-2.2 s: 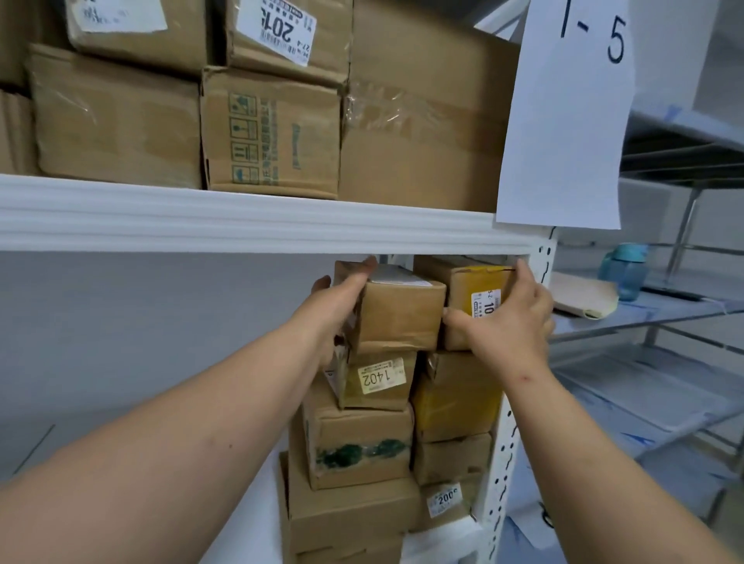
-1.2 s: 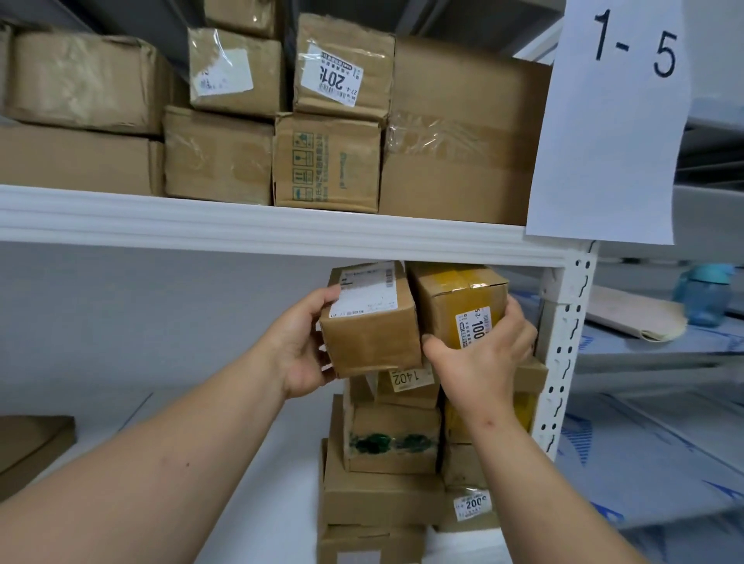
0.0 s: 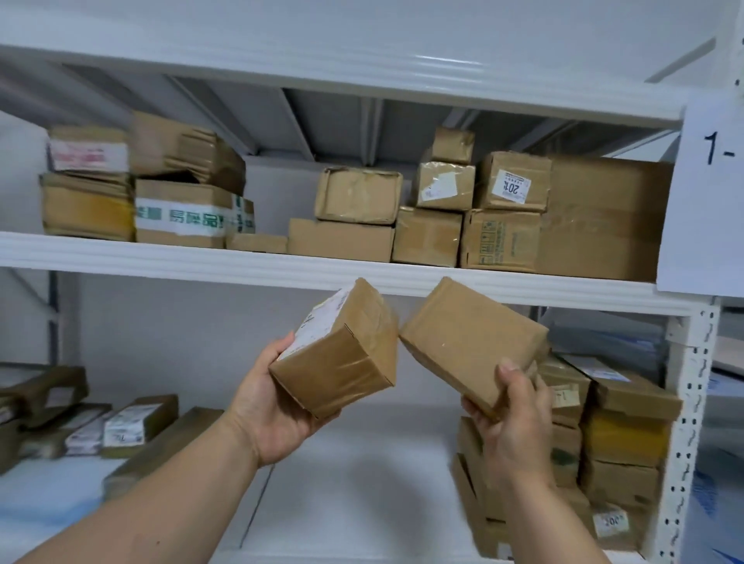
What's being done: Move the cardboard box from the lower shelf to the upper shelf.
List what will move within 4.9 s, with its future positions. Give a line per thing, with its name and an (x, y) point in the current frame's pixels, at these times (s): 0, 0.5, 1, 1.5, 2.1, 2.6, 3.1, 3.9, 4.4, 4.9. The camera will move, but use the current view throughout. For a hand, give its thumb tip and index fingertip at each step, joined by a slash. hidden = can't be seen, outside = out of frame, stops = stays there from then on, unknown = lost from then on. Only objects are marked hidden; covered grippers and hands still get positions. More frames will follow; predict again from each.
small brown box with white shipping label: (337, 349) (197, 285) (36, 211) outside outside outside outside outside outside hidden
yellow-taped box labelled 1006: (471, 343) (345, 260) (195, 208) (42, 151) outside (5, 192) (31, 206) (43, 204) stops
left hand: (298, 336)/(328, 344) (149, 277)/(176, 281) outside/(6, 205) outside outside outside outside outside outside (139, 421)/(136, 399)
right hand: (502, 361)/(516, 356) (330, 282)/(396, 241) (171, 263)/(223, 161) outside/(22, 91) outside outside outside outside outside (131, 462)/(147, 451)

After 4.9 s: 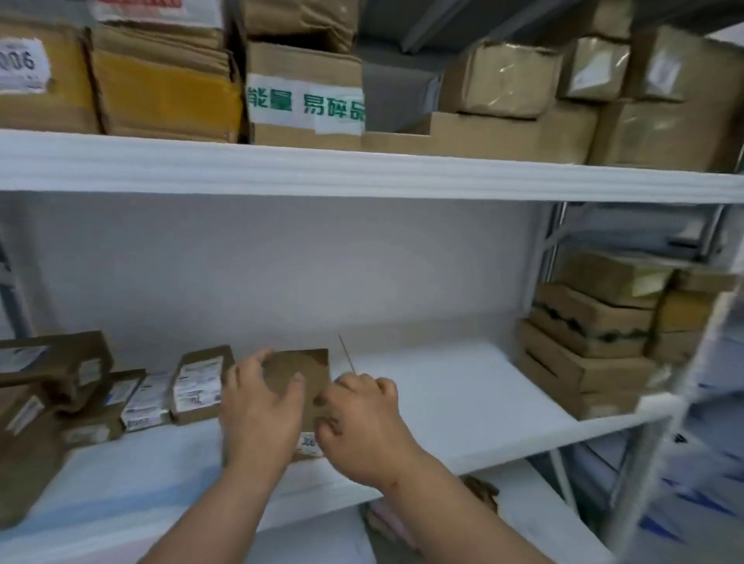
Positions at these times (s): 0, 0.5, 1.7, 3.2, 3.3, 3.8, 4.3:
long tan box labelled 1402: (616, 277) (616, 277) (624, 255) (631, 260) (633, 259) (634, 276) (614, 327)
flat thin brown box: (701, 277) (701, 277) (701, 277) (704, 239) (711, 234) (732, 243) outside
left hand: (295, 373)/(271, 351) (507, 409)/(486, 388) (602, 276)/(585, 271) (624, 261)/(604, 263) (624, 262)/(605, 264) (627, 279)/(603, 296) (616, 337)/(573, 348)
right hand: (323, 416)/(318, 401) (528, 410)/(519, 397) (607, 283)/(616, 268) (701, 263)/(708, 242) (701, 261)/(720, 240) (701, 274)/outside (704, 313)/outside

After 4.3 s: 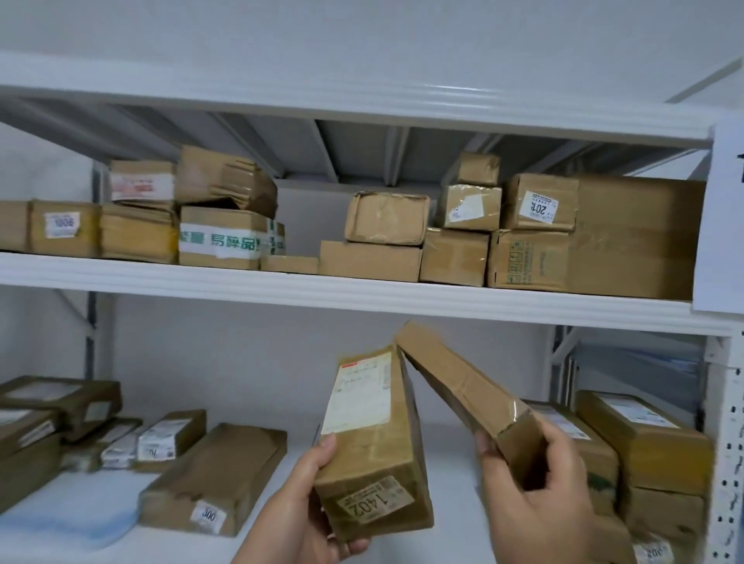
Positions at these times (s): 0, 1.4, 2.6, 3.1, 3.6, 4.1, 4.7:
long tan box labelled 1402: (372, 440) (167, 271) (109, 265) (111, 276) (126, 276) (132, 267) (149, 263)
flat thin brown box: (471, 395) (301, 235) (282, 215) (281, 215) (276, 231) (284, 241) (267, 243)
left hand: (339, 446)/(365, 459) (129, 296)/(141, 276) (73, 283)/(87, 263) (77, 292)/(92, 272) (92, 293)/(110, 273) (108, 292)/(104, 269) (120, 294)/(123, 262)
right hand: (464, 444)/(508, 408) (312, 267)/(331, 220) (266, 222)/(286, 192) (267, 217)/(292, 190) (273, 241)/(258, 202) (283, 258)/(273, 235) (242, 238)/(247, 235)

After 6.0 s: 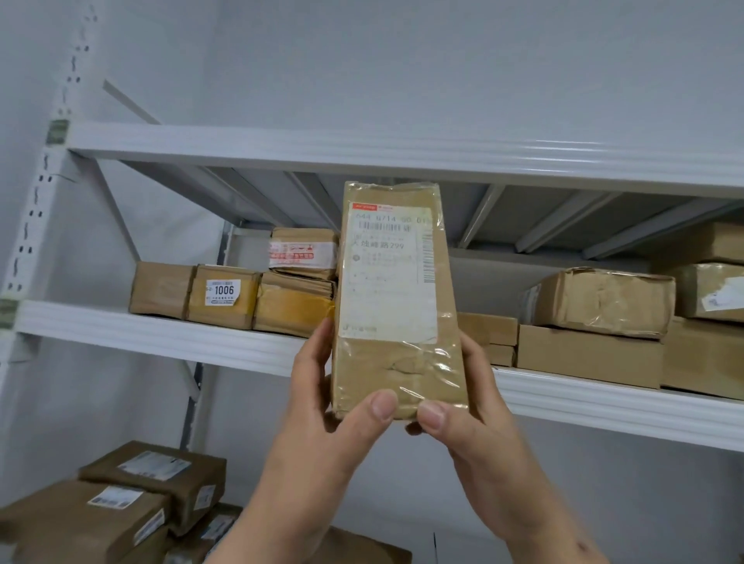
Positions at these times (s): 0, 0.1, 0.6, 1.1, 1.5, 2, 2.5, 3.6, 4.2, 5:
long tan box labelled 1402: (395, 300) (380, 295) (502, 279) (675, 263) (739, 264) outside (663, 234) (664, 248) (664, 248) hidden
left hand: (414, 419)/(346, 309) (382, 415)/(333, 317) (519, 387)/(443, 293) (675, 349)/(609, 257) outside/(678, 258) outside/(670, 220) (665, 229)/(609, 230) (680, 280)/(652, 247) outside/(716, 337) outside
right hand: (416, 426)/(428, 323) (397, 416)/(414, 320) (541, 356)/(506, 320) outside/(681, 288) outside/(737, 287) outside (701, 238)/(697, 229) (720, 326)/(714, 323) outside outside

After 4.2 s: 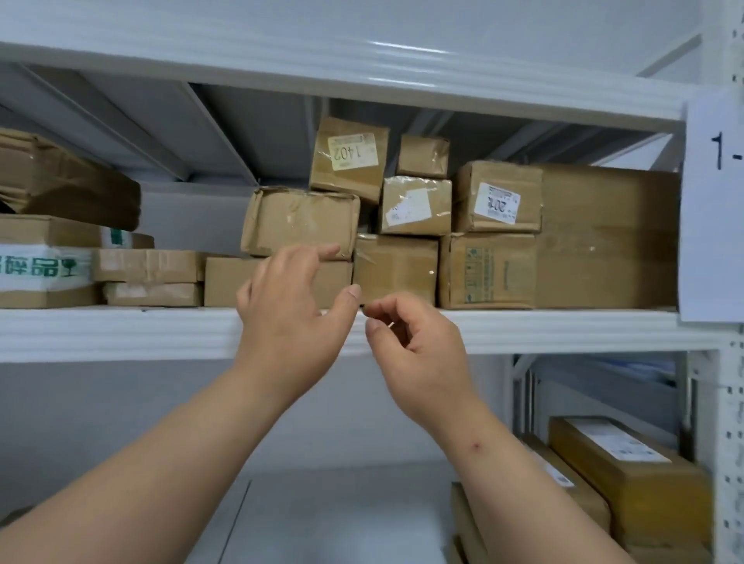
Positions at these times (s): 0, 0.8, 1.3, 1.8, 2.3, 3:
brown box with green-patterned tape: (567, 488) (567, 488) (543, 499) (546, 496) (543, 494) (538, 499)
brown box with yellow-taped end: (628, 477) (628, 477) (613, 465) stops
left hand: (352, 284)/(342, 245) (465, 563)/(448, 529) (530, 516)/(485, 498) (556, 488)/(513, 475) (528, 471)/(507, 459) (511, 457)/(502, 480)
right hand: (369, 318)/(360, 319) (507, 561)/(499, 541) (629, 501)/(678, 470) (606, 482)/(675, 450) (599, 494)/(658, 466) (607, 495)/(667, 467)

